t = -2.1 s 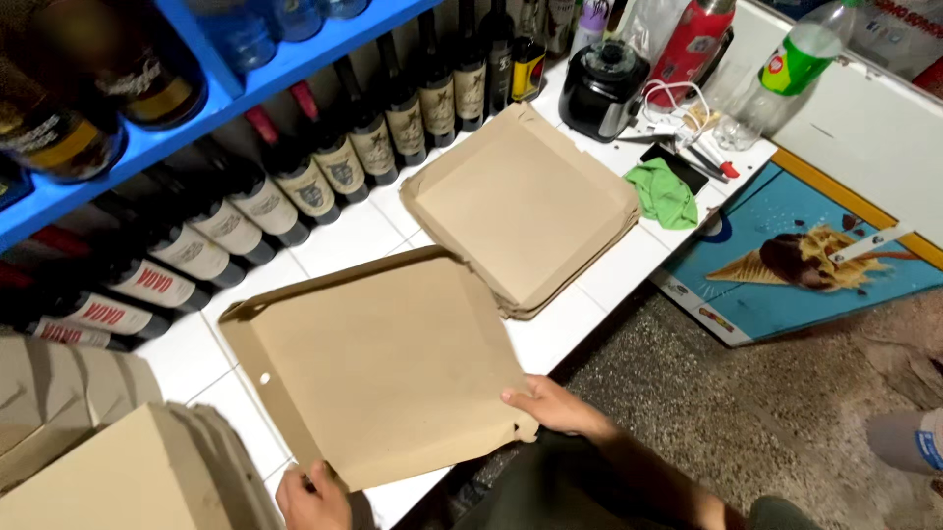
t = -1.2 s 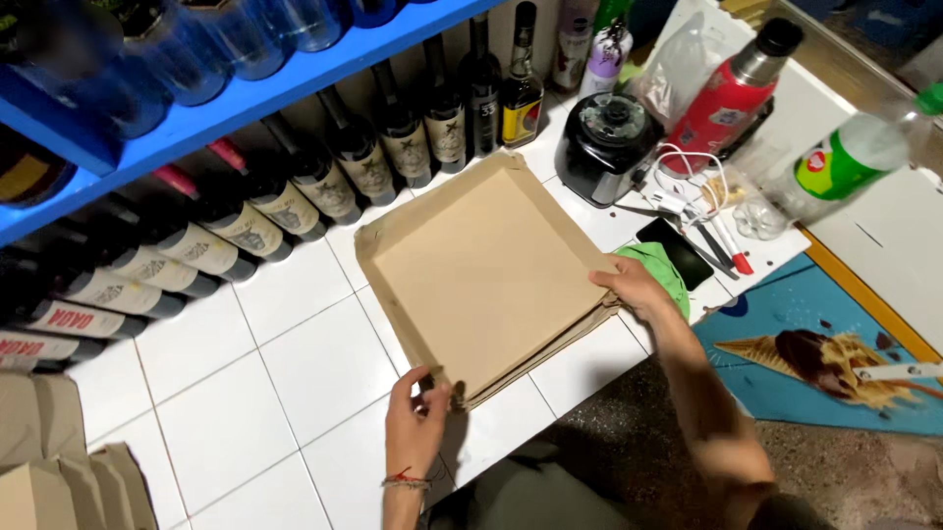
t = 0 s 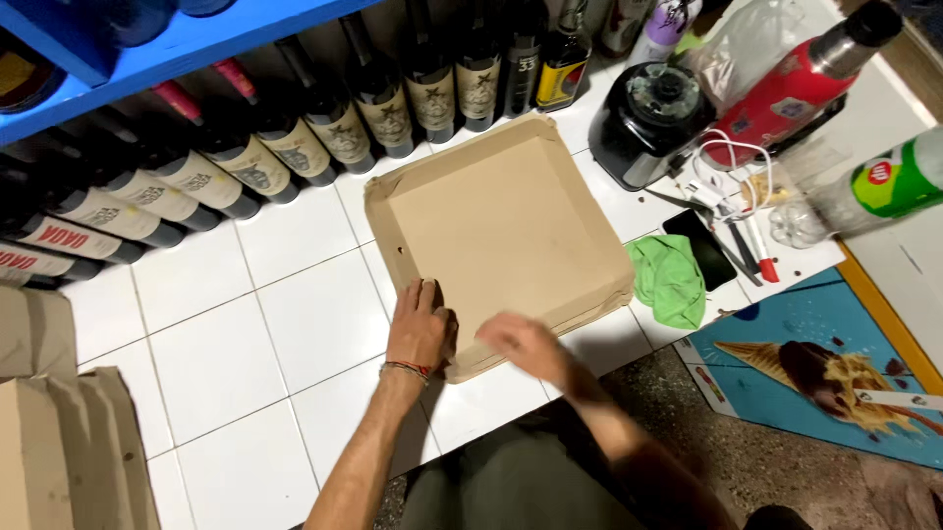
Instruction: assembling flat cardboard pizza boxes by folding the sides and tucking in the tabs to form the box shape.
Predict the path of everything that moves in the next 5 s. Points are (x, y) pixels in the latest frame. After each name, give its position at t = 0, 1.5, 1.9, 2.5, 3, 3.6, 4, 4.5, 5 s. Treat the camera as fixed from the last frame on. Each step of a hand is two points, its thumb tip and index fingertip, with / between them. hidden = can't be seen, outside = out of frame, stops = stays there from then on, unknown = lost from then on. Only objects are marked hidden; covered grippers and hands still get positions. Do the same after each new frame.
brown cardboard pizza box lid: (26, 459) (26, 459) (26, 459) outside (116, 449) (293, 370) (283, 375) (258, 377) (218, 332)
left hand: (450, 321)/(445, 313) (293, 447)/(266, 417) outside outside outside (178, 492)/(208, 473) (179, 494)/(203, 491) (152, 499)/(161, 472) outside
right hand: (485, 338)/(477, 337) (394, 381)/(387, 372) outside outside (258, 433)/(267, 427) (383, 384)/(401, 354) (381, 382)/(399, 348) (371, 393)/(386, 366) (335, 429)/(336, 410)

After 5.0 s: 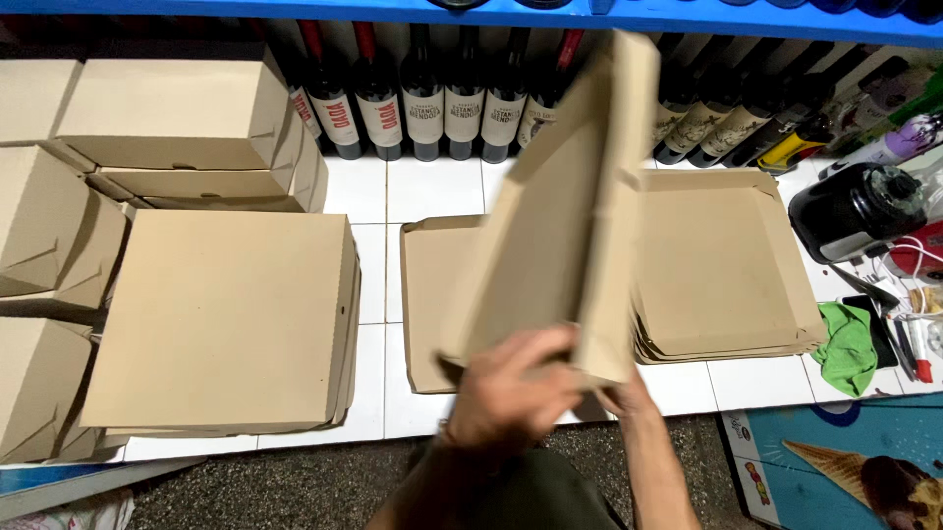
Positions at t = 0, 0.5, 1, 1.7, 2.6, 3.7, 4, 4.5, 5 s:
brown cardboard pizza box lid: (560, 221) (480, 287) (467, 285) (488, 275) (489, 269) (481, 257) (479, 260) (483, 251) (488, 254)
left hand: (582, 379)/(595, 374) (544, 394)/(556, 371) (501, 377)/(499, 372) (422, 393)/(421, 383) (433, 383)/(436, 377) (462, 349)/(473, 337) (505, 382)/(498, 368) (525, 375)/(515, 375) (529, 382)/(517, 383)
right hand: (591, 341)/(583, 329) (587, 333)/(593, 307) (548, 378)/(546, 358) (504, 374)/(503, 363) (448, 375)/(447, 376) (501, 371)/(497, 364) (544, 367)/(529, 356) (541, 365)/(531, 353) (531, 350)/(536, 355)

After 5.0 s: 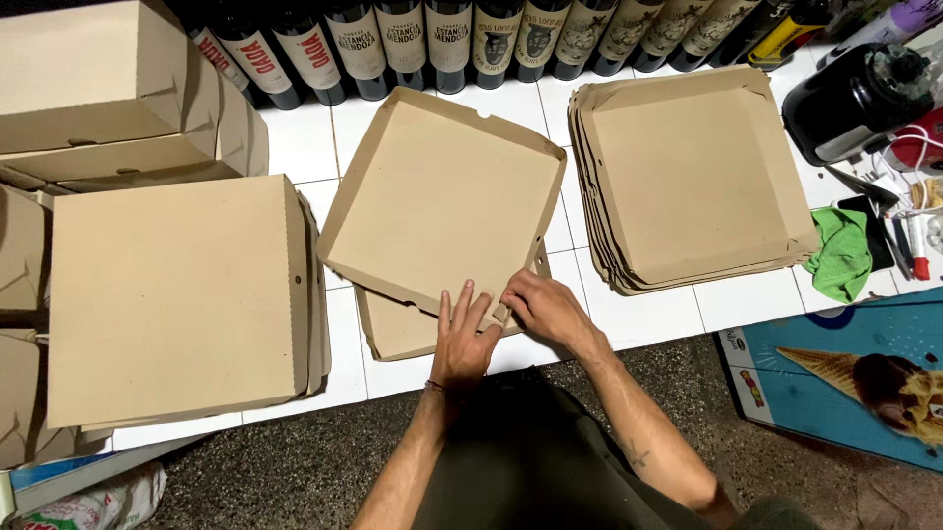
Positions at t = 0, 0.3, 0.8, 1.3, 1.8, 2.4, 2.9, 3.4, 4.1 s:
brown cardboard pizza box lid: (446, 203) (436, 211) (463, 212) (451, 218) (451, 209) (447, 206) (439, 218) (483, 184) (445, 199)
left hand: (506, 332)/(493, 334) (488, 333)/(485, 335) (453, 348)/(455, 356) (417, 310)/(421, 302) (529, 335)/(513, 329) (514, 324)/(506, 329) (506, 357)/(505, 356) (385, 320)/(396, 317) (516, 327)/(511, 308)
right hand: (505, 299)/(511, 303) (547, 256)/(549, 256) (541, 261)/(552, 253) (465, 379)/(453, 370) (535, 310)/(528, 302) (522, 299)/(525, 301) (524, 245)/(549, 244) (505, 282)/(515, 273) (527, 336)/(513, 332)

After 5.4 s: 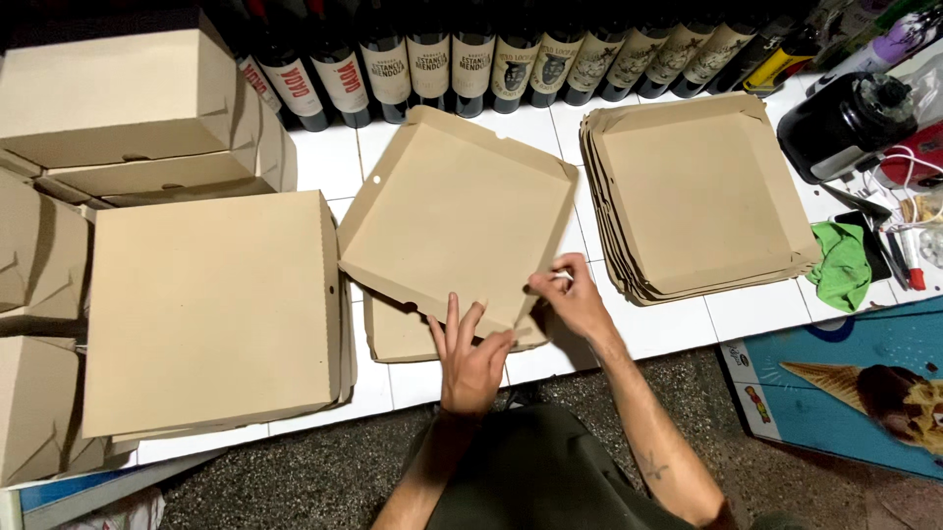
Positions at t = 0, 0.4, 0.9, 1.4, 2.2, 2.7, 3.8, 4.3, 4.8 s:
brown cardboard pizza box lid: (460, 222) (494, 225) (664, 173) (712, 191) (690, 197) (702, 189) stops
brown cardboard pizza box tray: (401, 333) (401, 333) (401, 333) (401, 333) (401, 333) (401, 333) (401, 333) (458, 251) (435, 247)
left hand: (511, 343)/(510, 342) (487, 359)/(487, 348) (600, 302)/(583, 274) (653, 247)/(637, 225) (702, 247)/(667, 208) (694, 248)/(667, 204) (625, 246)/(622, 221) (522, 354)/(515, 341) (513, 319)/(509, 326)
right hand: (530, 282)/(551, 268) (556, 279)/(562, 261) (667, 284)/(670, 269) (717, 277)/(717, 273) (799, 248)/(806, 252) (685, 149)/(700, 125) (642, 242)/(657, 217) (544, 343)/(544, 335) (527, 328)/(530, 325)

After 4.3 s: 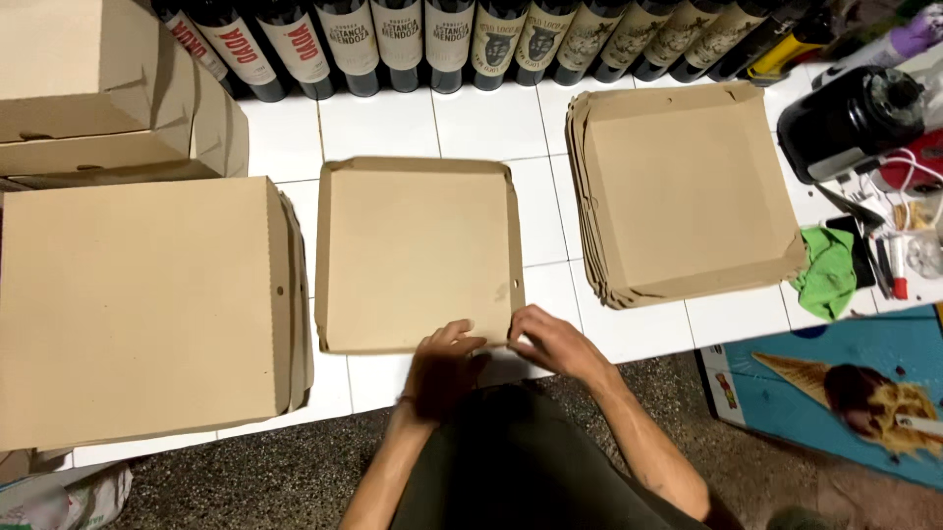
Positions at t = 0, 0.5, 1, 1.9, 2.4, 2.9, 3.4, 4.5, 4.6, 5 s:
brown cardboard pizza box tray: (420, 255) (404, 245) (437, 212) (437, 208) (429, 215) (417, 227) (411, 231) (443, 226) stops
left hand: (489, 362)/(482, 346) (481, 323)/(477, 329) (461, 341)/(464, 331) (437, 324)/(441, 322) (464, 331)/(460, 319) (472, 321)/(467, 324) (485, 391)/(490, 367) (500, 348)/(493, 337) (502, 340)/(492, 340) (498, 321)/(483, 327)
right hand: (513, 352)/(513, 343) (495, 336)/(498, 332) (572, 257)/(558, 236) (458, 337)/(464, 329) (470, 343)/(471, 331) (484, 342)/(488, 338) (499, 291)/(490, 276) (508, 350)/(510, 342) (514, 347)/(516, 339) (521, 344)/(528, 344)

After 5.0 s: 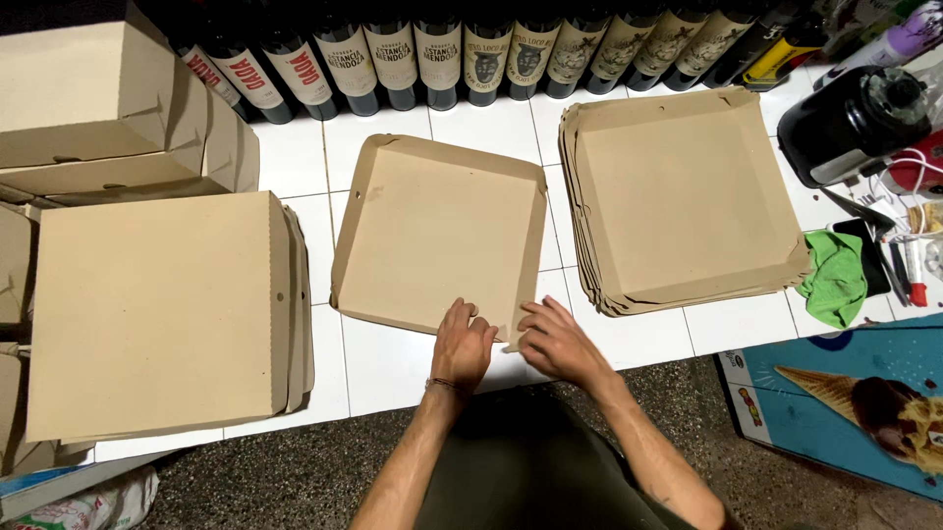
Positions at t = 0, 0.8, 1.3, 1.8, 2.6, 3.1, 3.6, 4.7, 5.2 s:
brown cardboard pizza box tray: (441, 236) (427, 256) (420, 264) (428, 274) (432, 279) (482, 225) (680, 189) (685, 197) (677, 212)
left hand: (495, 329)/(482, 335) (388, 359)/(398, 347) (402, 360)/(395, 362) (407, 363)/(397, 361) (389, 373)/(350, 349) (404, 341)/(397, 320) (591, 255)/(585, 241) (647, 280)/(615, 245) (397, 340)/(380, 315)
right hand: (516, 351)/(524, 351) (429, 372)/(438, 367) (402, 392)/(414, 388) (411, 403)/(427, 398) (531, 276)/(558, 253) (621, 241)/(634, 234) (771, 227)/(791, 220) (717, 239)/(756, 226) (505, 269)/(502, 258)

